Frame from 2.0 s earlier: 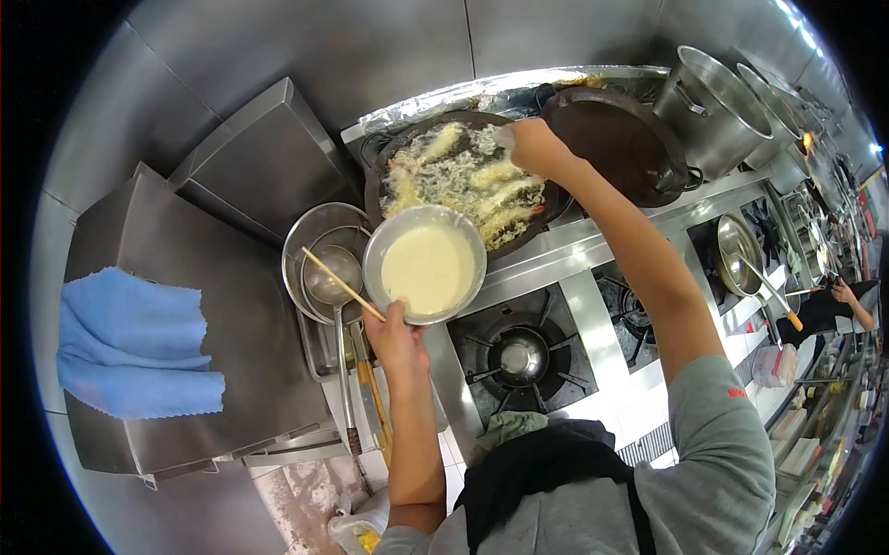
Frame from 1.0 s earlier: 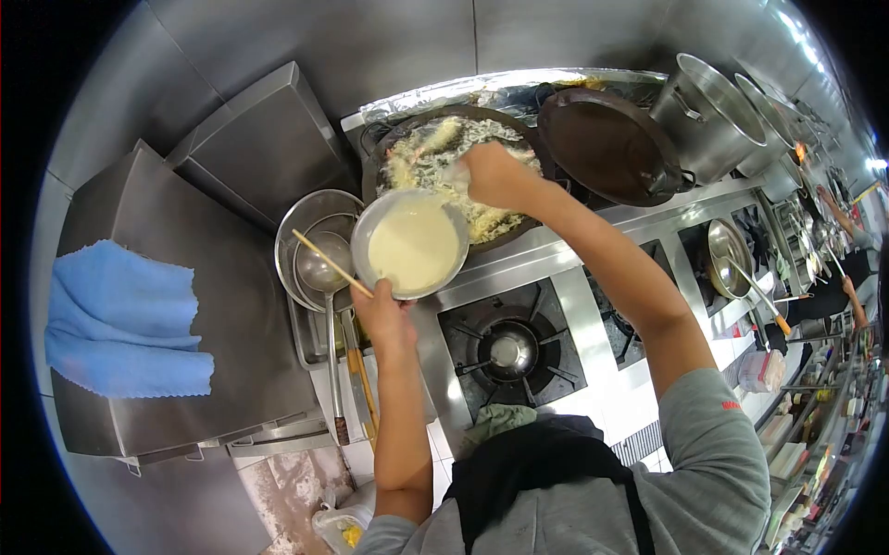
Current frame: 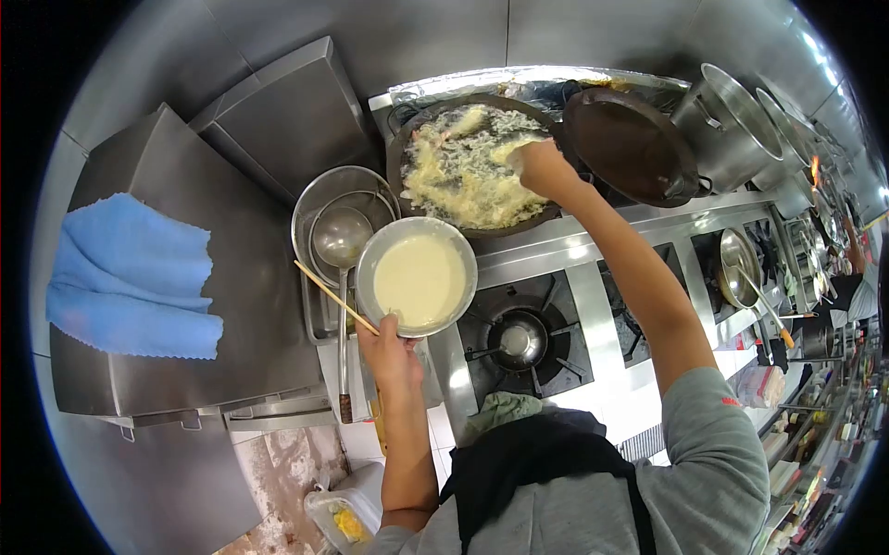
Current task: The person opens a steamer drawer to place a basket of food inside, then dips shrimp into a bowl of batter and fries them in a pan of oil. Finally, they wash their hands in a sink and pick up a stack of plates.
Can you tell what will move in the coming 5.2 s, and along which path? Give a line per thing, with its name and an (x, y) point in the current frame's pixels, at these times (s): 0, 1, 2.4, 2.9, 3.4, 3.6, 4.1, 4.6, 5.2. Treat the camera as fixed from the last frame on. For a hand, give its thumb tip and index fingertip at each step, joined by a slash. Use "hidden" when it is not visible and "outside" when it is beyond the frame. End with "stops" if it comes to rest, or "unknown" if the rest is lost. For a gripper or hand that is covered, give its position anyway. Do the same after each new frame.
round bowl of batter: (417, 277) (409, 314) (495, 204) (470, 213) (441, 267) (441, 283) (443, 322) (435, 378) (442, 453)
pair of wooden chopsticks: (339, 300) (335, 331) (427, 221) (397, 241) (368, 311) (370, 330) (374, 372) (372, 434) (390, 500)
left hand: (392, 311)/(374, 294) (385, 348)/(371, 332) (480, 233)/(466, 224) (454, 247)/(436, 238) (426, 307)/(408, 300) (428, 324)/(410, 318) (433, 367)/(412, 356) (431, 423)/(410, 415) (444, 489)/(420, 479)
right hand: (522, 170)/(517, 166) (533, 161)/(524, 154) (503, 220)/(481, 204) (485, 87)/(473, 82) (475, 73)/(466, 74) (504, 74)/(493, 73) (515, 104)/(507, 103) (432, 132)/(432, 127) (524, 125)/(522, 115)

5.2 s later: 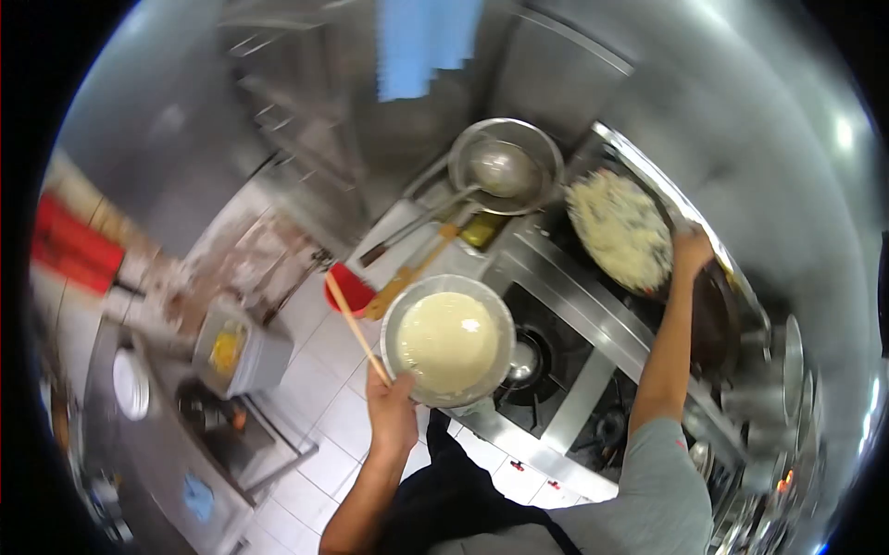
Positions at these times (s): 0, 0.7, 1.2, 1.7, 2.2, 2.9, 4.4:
round bowl of batter: (447, 340) (233, 500) (163, 509) (132, 459) (126, 440) stops
pair of wooden chopsticks: (358, 330) (192, 495) (160, 520) (136, 473) (151, 516) outside outside
left hand: (415, 368)/(401, 342) (227, 518)/(218, 504) (172, 523)/(170, 519) (142, 471)/(142, 471) (150, 510)/(155, 511) outside outside
right hand: (675, 229)/(679, 223) (198, 493)/(187, 477) (147, 505)/(142, 502) (121, 458)/(116, 455) (127, 496)/(124, 489) (140, 505)/(143, 500) (115, 484)/(114, 481)

